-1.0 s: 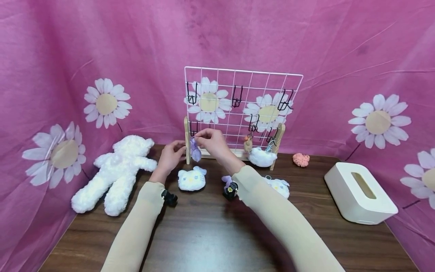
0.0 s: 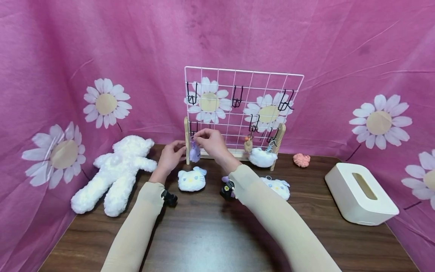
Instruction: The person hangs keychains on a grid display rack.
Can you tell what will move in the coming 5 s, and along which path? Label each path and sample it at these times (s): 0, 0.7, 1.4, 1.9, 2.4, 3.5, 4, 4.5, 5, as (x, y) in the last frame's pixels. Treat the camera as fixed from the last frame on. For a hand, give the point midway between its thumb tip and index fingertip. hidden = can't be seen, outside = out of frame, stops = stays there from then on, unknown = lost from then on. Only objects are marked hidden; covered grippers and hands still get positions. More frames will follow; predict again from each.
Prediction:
right hand: (197, 137) (198, 137) (200, 135) (201, 133) (201, 139) (241, 149) (262, 154) (272, 160) (276, 173)

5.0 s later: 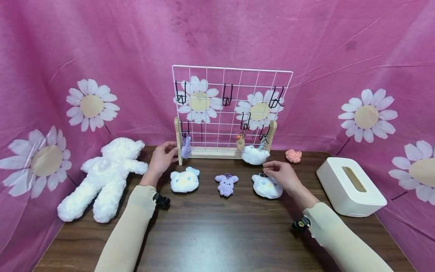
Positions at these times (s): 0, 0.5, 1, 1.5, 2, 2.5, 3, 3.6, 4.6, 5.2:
white plush cat keychain: (267, 187) (267, 190) (268, 189) (267, 190) (268, 190) (268, 190) (268, 190) (268, 190) (268, 183) (268, 170)
right hand: (269, 170) (270, 175) (275, 178) (275, 180) (276, 179) (277, 178) (277, 180) (277, 167) (276, 165) (276, 156)

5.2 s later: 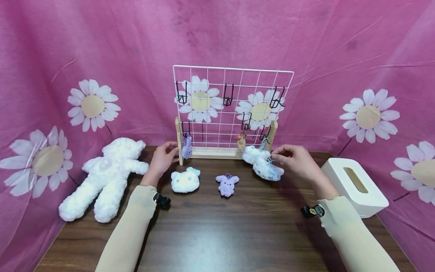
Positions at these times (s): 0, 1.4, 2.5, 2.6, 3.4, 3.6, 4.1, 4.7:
white plush cat keychain: (268, 170) (273, 148) (277, 131) (277, 129) (271, 126) (269, 125) stops
right hand: (277, 156) (284, 126) (292, 106) (292, 104) (288, 102) (286, 100) (284, 99) (286, 107)

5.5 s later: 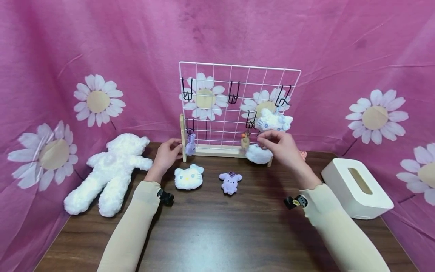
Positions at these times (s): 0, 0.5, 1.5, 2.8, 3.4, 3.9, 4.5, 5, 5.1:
purple plush bunny keychain: (230, 183) (230, 183) (230, 183) (229, 186) (229, 186) (229, 185) (233, 181) (235, 175) (235, 174)
right hand: (263, 138) (249, 154) (242, 169) (241, 178) (242, 175) (244, 170) (243, 167) (243, 160) (243, 159)

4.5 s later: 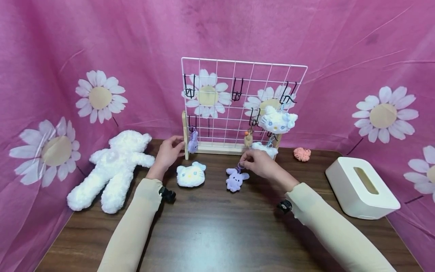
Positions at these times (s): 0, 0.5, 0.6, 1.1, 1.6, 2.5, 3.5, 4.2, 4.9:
purple plush bunny keychain: (236, 180) (238, 173) (238, 172) (241, 166) (239, 162) (239, 151) (237, 128) (237, 118) (234, 114)
right hand: (246, 165) (246, 158) (246, 158) (247, 154) (247, 150) (247, 135) (245, 107) (246, 96) (244, 93)

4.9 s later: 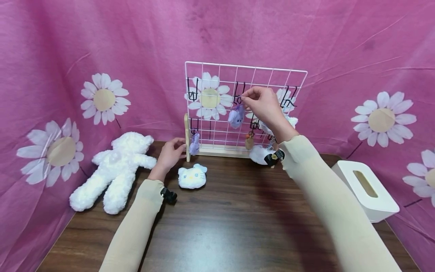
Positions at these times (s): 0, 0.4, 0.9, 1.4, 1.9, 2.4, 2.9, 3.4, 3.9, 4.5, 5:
right hand: (246, 96) (247, 95) (249, 96) (242, 109) (230, 119) (215, 129) (203, 154) (200, 172) (199, 166) (199, 169) (200, 170)

